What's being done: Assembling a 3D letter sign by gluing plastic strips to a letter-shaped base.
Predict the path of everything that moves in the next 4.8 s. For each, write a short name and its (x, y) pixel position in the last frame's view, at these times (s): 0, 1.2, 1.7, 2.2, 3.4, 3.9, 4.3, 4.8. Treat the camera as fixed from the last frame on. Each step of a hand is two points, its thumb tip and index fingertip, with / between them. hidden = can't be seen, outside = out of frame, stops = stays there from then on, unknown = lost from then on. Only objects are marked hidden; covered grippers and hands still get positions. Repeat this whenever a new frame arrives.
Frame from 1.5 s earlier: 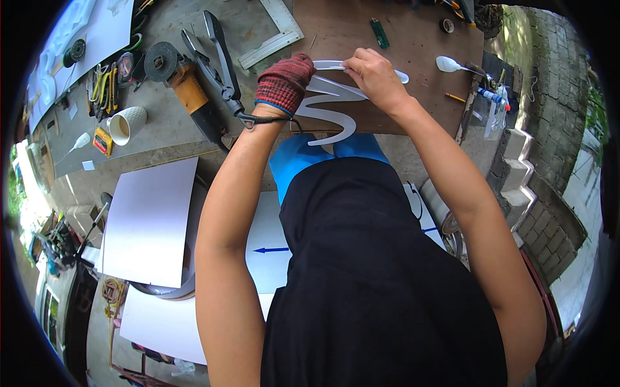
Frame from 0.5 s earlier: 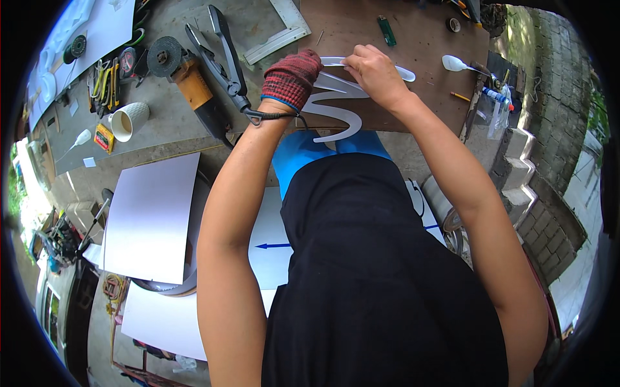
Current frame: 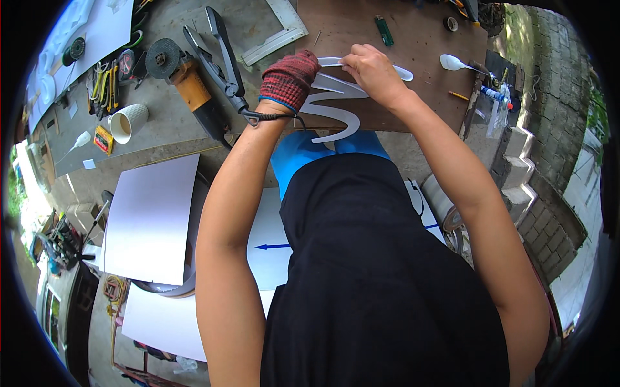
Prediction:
small white plastic square: hidden hidden hidden hidden hidden hidden (359, 54) (417, 61)
right hand: (346, 66)/(346, 64) (347, 68)/(346, 62) (361, 69)/(361, 67) (354, 70)/(353, 66) (343, 69)/(339, 69) (344, 69)/(343, 66) (371, 59)/(369, 53) (415, 61)/(422, 54)

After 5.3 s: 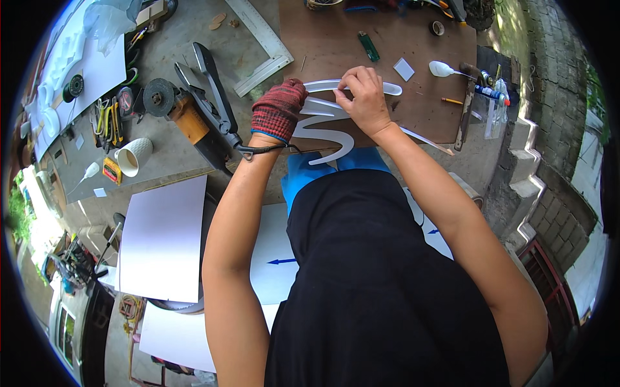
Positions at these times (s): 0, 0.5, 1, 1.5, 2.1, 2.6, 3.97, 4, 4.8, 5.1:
white glue bottle with thin nozzle: (440, 69) (440, 69) (440, 69) (440, 69) (440, 69) (439, 70) (384, 87) (383, 87) (378, 89) (385, 89)
right hand: (339, 92)/(344, 88) (340, 91)/(343, 88) (339, 92)/(342, 88) (338, 94)/(338, 91) (433, 90)/(440, 89) (436, 73)/(450, 63) (389, 98)/(383, 80) (388, 97)/(382, 80) (387, 102)/(377, 83) (393, 98)/(385, 84)

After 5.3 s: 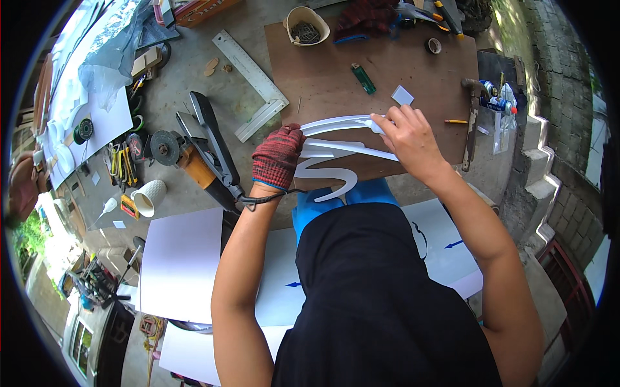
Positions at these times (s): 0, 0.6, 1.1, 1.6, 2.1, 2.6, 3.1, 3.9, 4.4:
white script letter with plastic edge strip: (330, 149) (331, 149) (330, 148) (332, 145) (332, 147) (329, 145) (330, 145) (339, 138) (339, 127)
white glue bottle with thin nozzle: (377, 127) (392, 126) (432, 125) (401, 78) stops
left hand: (301, 140)/(300, 134) (301, 138)/(298, 133) (300, 137)/(298, 132) (301, 132)/(299, 129) (299, 133)/(300, 130) (303, 131)/(303, 128) (302, 130)/(301, 127) (317, 114)/(314, 111) (316, 108)/(315, 106)
right hand: (388, 131)/(378, 116) (402, 133)/(392, 117) (431, 129)/(434, 115) (400, 84)/(411, 72) (332, 125)/(344, 105) (335, 122)/(344, 104) (335, 121)/(346, 103) (348, 107)/(359, 95) (348, 96)/(357, 84)

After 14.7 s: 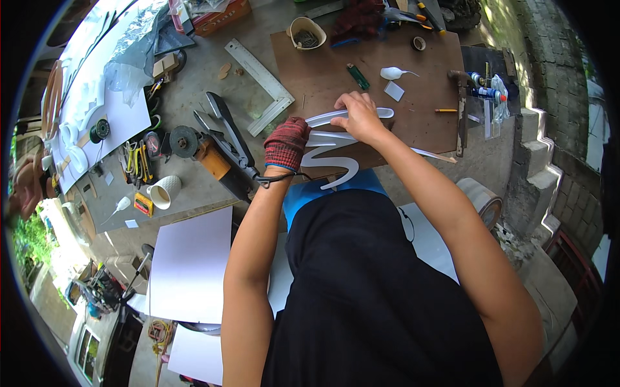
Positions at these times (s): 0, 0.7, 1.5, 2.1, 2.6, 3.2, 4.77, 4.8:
left hand: (307, 128)/(303, 127) (307, 127)/(303, 124) (307, 127)/(303, 124) (306, 126)/(301, 123) (305, 126)/(300, 125) (296, 129)/(292, 124) (286, 192)/(288, 192) (292, 192)/(294, 192)
right hand: (335, 121)/(340, 106) (356, 105)/(358, 97) (349, 120)/(341, 119) (369, 122)/(363, 115) (370, 115)/(364, 109) (394, 117)/(391, 111) (341, 112)/(335, 102) (343, 111)/(337, 101)

